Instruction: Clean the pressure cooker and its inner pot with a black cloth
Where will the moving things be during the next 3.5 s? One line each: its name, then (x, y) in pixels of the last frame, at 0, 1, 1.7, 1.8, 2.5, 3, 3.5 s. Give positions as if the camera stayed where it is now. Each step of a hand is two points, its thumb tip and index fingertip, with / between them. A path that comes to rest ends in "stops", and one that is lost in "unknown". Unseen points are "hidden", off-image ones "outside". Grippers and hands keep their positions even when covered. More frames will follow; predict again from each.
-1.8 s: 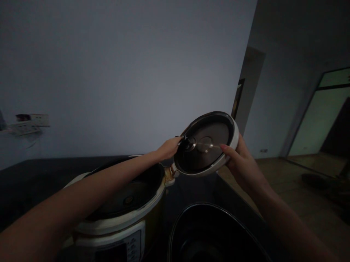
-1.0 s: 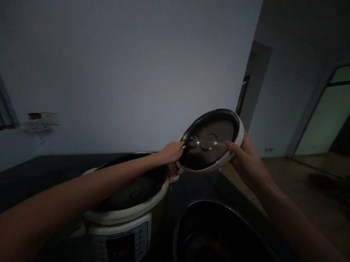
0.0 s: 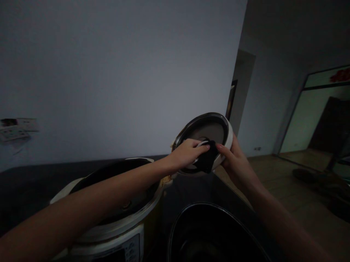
black cloth with white edge: (206, 156) (215, 121) (213, 124) (211, 124) (197, 124) (185, 134) (151, 153)
left hand: (209, 148)/(210, 156) (213, 116)/(216, 114) (207, 129)/(209, 117) (202, 130)/(207, 118) (191, 130)/(196, 123) (179, 137)/(184, 136) (149, 148)/(154, 153)
right hand: (215, 142)/(223, 125) (218, 143)/(226, 124) (215, 144)/(225, 125) (215, 144)/(225, 125) (215, 144)/(226, 125) (215, 144)/(225, 124) (227, 139)/(224, 127)

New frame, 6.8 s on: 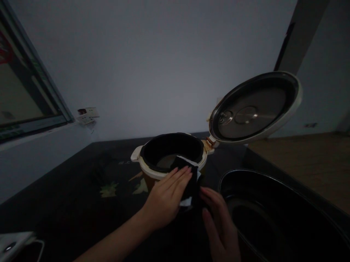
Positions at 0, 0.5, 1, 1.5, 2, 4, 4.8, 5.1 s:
black cloth with white edge: (188, 182) (164, 182) (137, 155) (137, 157) (143, 141) (180, 129) (195, 133) (197, 134)
left hand: (179, 192)/(192, 176) (152, 192)/(165, 176) (130, 166)/(137, 151) (133, 168)/(137, 153) (143, 143)/(142, 149) (181, 127)/(179, 134) (195, 135)/(191, 138) (196, 136)/(195, 137)
right hand: (203, 209)/(201, 192) (192, 193)/(196, 171) (177, 187)/(175, 167) (178, 187)/(175, 167) (178, 188)/(176, 168) stops

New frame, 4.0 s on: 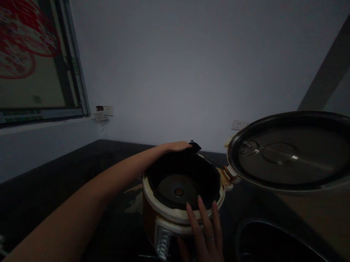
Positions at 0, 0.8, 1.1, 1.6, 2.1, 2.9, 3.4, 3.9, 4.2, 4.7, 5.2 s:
black cloth with white edge: (193, 148) (209, 157) (212, 159) (208, 158) (210, 160) outside outside (180, 243) (159, 227) (155, 238) (165, 244)
left hand: (194, 147)/(190, 153) (210, 160)/(204, 162) (211, 162)/(208, 161) (206, 161)/(208, 160) (206, 159)/(208, 164) outside (152, 217)/(162, 218) (149, 190)/(160, 184) (147, 189)/(159, 185) (146, 189)/(158, 188) (145, 190)/(157, 189)
right hand: (185, 230)/(188, 209) (185, 231)/(186, 206) (186, 232)/(187, 206) (185, 231)/(187, 208) (186, 231)/(186, 207) outside/(202, 233) outside/(193, 247) outside/(170, 234) (157, 248)/(147, 222) outside/(146, 236) outside/(149, 243)

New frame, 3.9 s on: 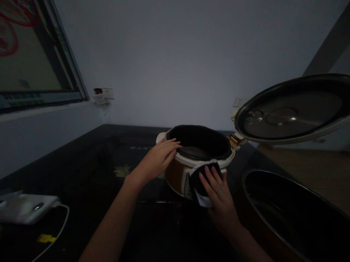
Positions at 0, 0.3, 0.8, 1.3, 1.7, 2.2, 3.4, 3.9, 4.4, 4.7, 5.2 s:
black cloth with white edge: (205, 182) (187, 175) (182, 185) (193, 184) (180, 192) (181, 194) (202, 179) (199, 172) (222, 174) (193, 182) (224, 179)
right hand: (213, 195)/(199, 175) (188, 186)/(177, 173) (186, 198)/(175, 185) (198, 197)/(181, 185) (191, 209)/(181, 200) (194, 213)/(184, 204) (194, 192)/(188, 177) (190, 186)/(180, 170) (207, 181)/(223, 165) (183, 195)/(181, 180) (212, 185)/(230, 171)

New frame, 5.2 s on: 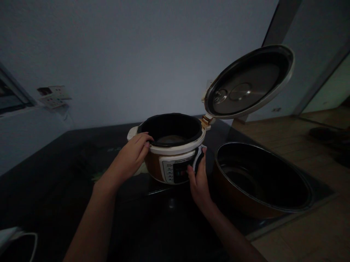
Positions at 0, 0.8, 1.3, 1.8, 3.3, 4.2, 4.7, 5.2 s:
black cloth with white edge: (198, 159) (166, 185) (191, 186) (204, 148) (201, 147) (204, 138) hidden hidden
left hand: (150, 143)/(154, 141) (150, 144)/(154, 141) (150, 144)/(154, 142) (159, 146)/(162, 142) (172, 151)/(171, 145) stops
right hand: (189, 166)/(203, 150) (176, 179)/(167, 182) (192, 185)/(195, 173) (207, 151)/(204, 145) (196, 156)/(203, 142) (207, 139)/(202, 134) unknown

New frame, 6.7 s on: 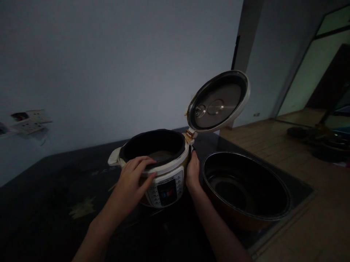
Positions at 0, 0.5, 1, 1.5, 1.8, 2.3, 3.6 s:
black cloth with white edge: (191, 151) (187, 155) (180, 162) (171, 172) (160, 179) (144, 187) (123, 183)
left hand: (153, 171)/(156, 164) (154, 171)/(156, 164) (154, 171)/(156, 164) (149, 188)/(157, 174) (148, 203)/(147, 177) (157, 190)/(139, 173) (133, 181)/(123, 173)

